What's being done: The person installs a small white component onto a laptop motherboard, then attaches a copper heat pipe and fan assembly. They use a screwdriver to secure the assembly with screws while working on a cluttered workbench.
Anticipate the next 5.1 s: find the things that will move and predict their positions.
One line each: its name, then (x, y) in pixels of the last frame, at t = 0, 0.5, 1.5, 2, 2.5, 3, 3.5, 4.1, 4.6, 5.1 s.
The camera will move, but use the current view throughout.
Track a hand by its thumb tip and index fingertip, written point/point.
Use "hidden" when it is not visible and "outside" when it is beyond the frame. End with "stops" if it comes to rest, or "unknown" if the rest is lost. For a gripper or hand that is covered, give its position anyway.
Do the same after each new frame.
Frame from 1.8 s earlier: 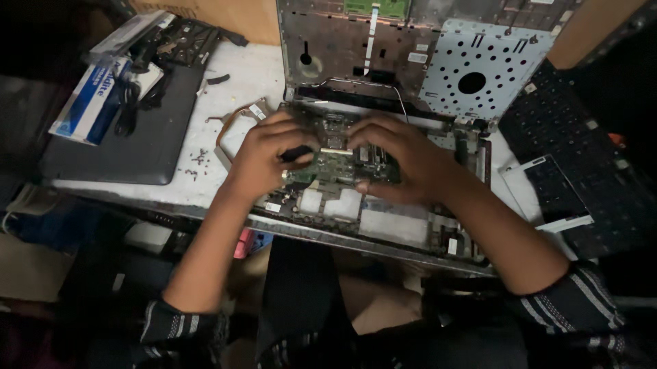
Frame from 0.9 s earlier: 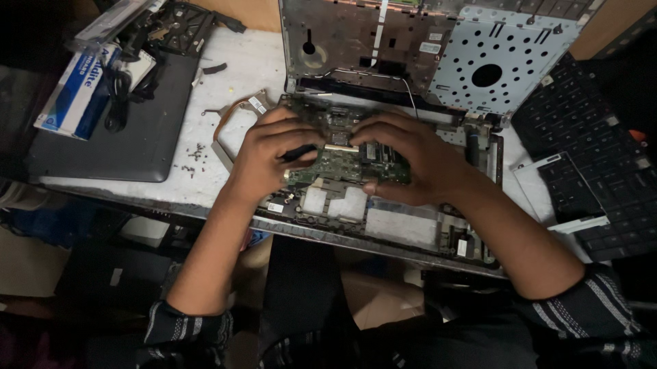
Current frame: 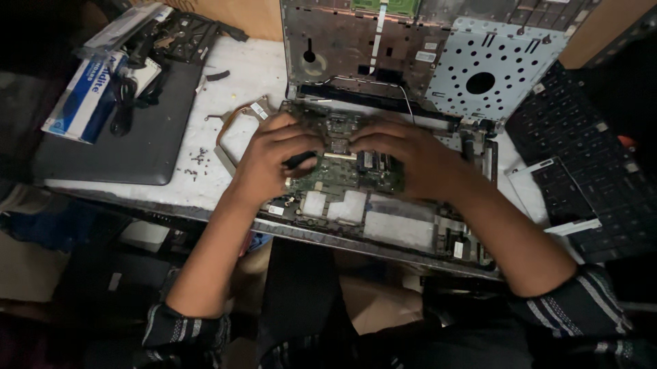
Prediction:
green laptop motherboard: (338, 154) (337, 152) (337, 151) (338, 150) (337, 149) (338, 150) (335, 152) (335, 152) (335, 150) (336, 140)
left hand: (315, 163)/(318, 148) (311, 161)/(322, 146) (320, 156)/(321, 145) (320, 156)/(320, 144) (319, 156)/(319, 143) (318, 155)/(320, 145) (307, 165)/(313, 152) (306, 168)/(316, 149) (309, 170)/(307, 163) (309, 165)/(301, 179)
right hand: (390, 188)/(352, 152) (389, 180)/(348, 152) (381, 192)/(353, 147) (383, 190)/(352, 150) (384, 187)/(352, 148) (384, 189)/(354, 149) (391, 195)/(354, 158) (388, 196)/(345, 158) (390, 194)/(353, 156) (375, 175)/(372, 169)

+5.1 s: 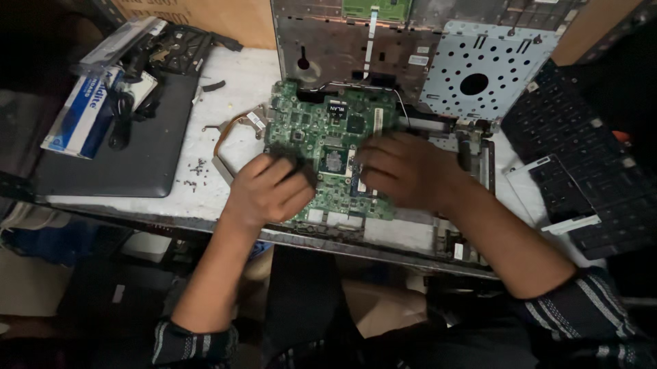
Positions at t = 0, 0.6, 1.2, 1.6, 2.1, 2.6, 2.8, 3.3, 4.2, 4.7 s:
green laptop motherboard: (333, 147) (328, 142) (329, 143) (330, 144) (330, 147) (325, 141) (322, 139) (320, 136) (362, 121) (368, 126)
black cooling fan: hidden (287, 170) hidden hidden hidden hidden hidden hidden (317, 170) (323, 179)
left hand: (307, 173)/(300, 187) (308, 188)/(297, 198) (311, 182)/(299, 188) (311, 180)/(300, 188) (316, 182)/(305, 186) (308, 182)/(297, 189) (307, 182)/(296, 186) (312, 174)/(308, 178) (313, 174)/(275, 156) (356, 177)/(292, 140)
right hand: (373, 180)/(369, 174) (371, 176)/(370, 175) (371, 178)/(356, 169) (364, 177)/(349, 169) (358, 178)/(351, 171) (377, 157)/(351, 154) (372, 149)/(357, 140) (376, 147)/(374, 109) (390, 145)/(416, 98) (397, 154)/(434, 89)

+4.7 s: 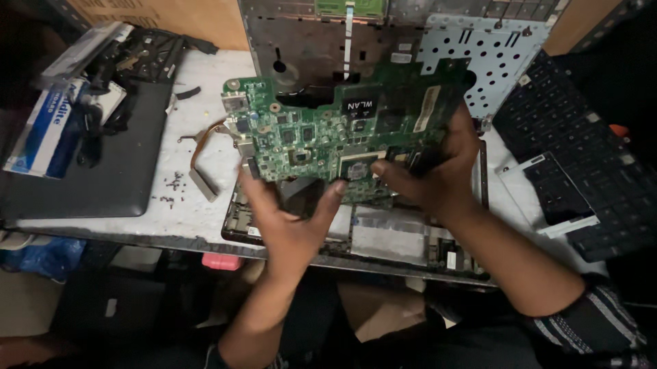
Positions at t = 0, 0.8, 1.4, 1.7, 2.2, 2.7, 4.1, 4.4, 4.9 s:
green laptop motherboard: (347, 136) (367, 118) (361, 144) (392, 168) (433, 186) (375, 127) (354, 109) (344, 105) (345, 107)
black cooling fan: (301, 195) (311, 198) (249, 185) (274, 206) (282, 225) (281, 195) (293, 163) (284, 164) (285, 163)
left hand: (338, 190)/(264, 155) (333, 184)/(322, 157) (350, 174)/(336, 194) (357, 192)/(332, 191) (374, 215)/(380, 193) (356, 171)/(333, 193) (347, 161)/(329, 177) (344, 155)/(326, 177) (342, 154)/(327, 172)
right hand: (380, 165)/(416, 93) (390, 150)/(435, 91) (393, 161)/(434, 114) (395, 166)/(423, 133) (446, 152)/(429, 143) (390, 147)/(414, 98) (379, 136)/(410, 82) (377, 150)/(413, 82) (376, 151)/(417, 79)

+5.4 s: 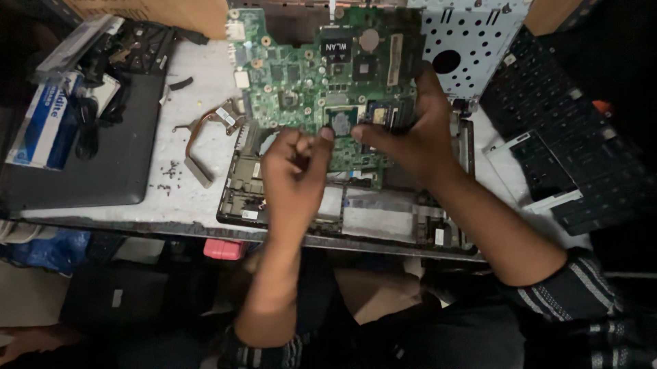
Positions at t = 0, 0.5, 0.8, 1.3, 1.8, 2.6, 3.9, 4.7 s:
green laptop motherboard: (326, 90) (334, 96) (320, 119) (317, 134) (312, 143) (310, 158) stops
copper heat pipe heatsink: (198, 124) (198, 124) (198, 124) (198, 124) (198, 124) (202, 121) (300, 126) (334, 76)
black cooling fan: (272, 146) (273, 165) (250, 181) (261, 176) (247, 178) (271, 187) stops
left hand: (328, 129)/(317, 154) (283, 173)/(265, 132) (259, 176)/(244, 149) (251, 175)/(243, 147) (236, 171)/(226, 141) (205, 147)/(187, 119) (276, 133)/(295, 104) (205, 137)/(186, 130)
right hand: (355, 129)/(382, 69) (361, 128)/(378, 75) (346, 143)/(359, 95) (343, 147)/(358, 117) (365, 130)/(363, 128) (353, 131)/(379, 143) (352, 138)/(337, 116) (378, 99)/(387, 110)

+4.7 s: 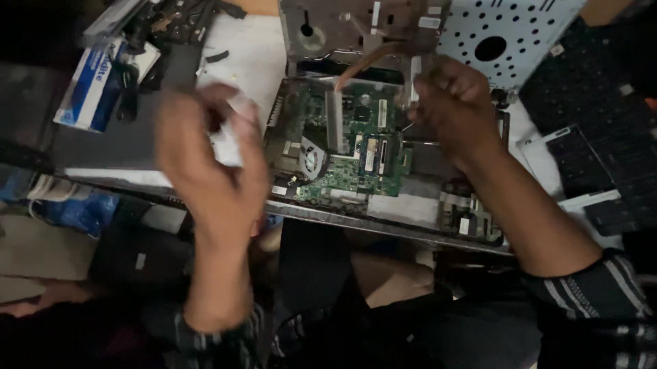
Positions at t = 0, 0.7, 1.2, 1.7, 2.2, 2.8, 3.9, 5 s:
copper heat pipe heatsink: (372, 56) (356, 70) (319, 95) (313, 118) stops
black cooling fan: (309, 160) (298, 165) stops
left hand: (254, 104)/(236, 96) (275, 159)/(271, 151) (287, 136)/(294, 138) (279, 142)/(282, 143) (276, 146)/(272, 133) (282, 154)/(269, 132) (280, 137)/(277, 122) (272, 151)/(262, 142)
right hand: (418, 81)/(426, 93) (401, 94)/(391, 84) (371, 139)/(379, 99) (361, 177)/(352, 115) (354, 165)/(348, 108) (354, 167)/(350, 105) (355, 166)/(355, 101) (354, 168)/(350, 104)

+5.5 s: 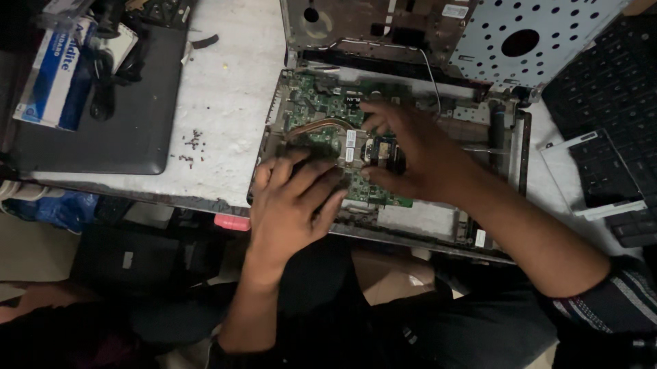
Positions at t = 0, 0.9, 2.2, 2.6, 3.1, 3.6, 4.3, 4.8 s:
copper heat pipe heatsink: (319, 124) (328, 127) (328, 128) (332, 125) (334, 125) (330, 125) (324, 119) (318, 115)
black cooling fan: (313, 159) (315, 175) (315, 174) (316, 167) hidden hidden hidden (295, 150)
blue-handled screwdriver: hidden hidden hidden (439, 65) (440, 70) (394, 78) hidden hidden
left hand: (345, 193)/(339, 173) (329, 185)/(322, 153) (345, 201)/(329, 152) (354, 219)/(343, 154) (352, 212)/(347, 165) (352, 203)/(347, 162) (345, 202)/(339, 153) (314, 203)/(347, 147)
right hand: (366, 178)/(364, 104) (382, 151)/(376, 90) (631, 48)/(649, 29) (438, 67)/(460, 21) (445, 76)/(451, 23) (380, 156)/(376, 102) (360, 175)/(368, 126) (438, 73)/(464, 20)

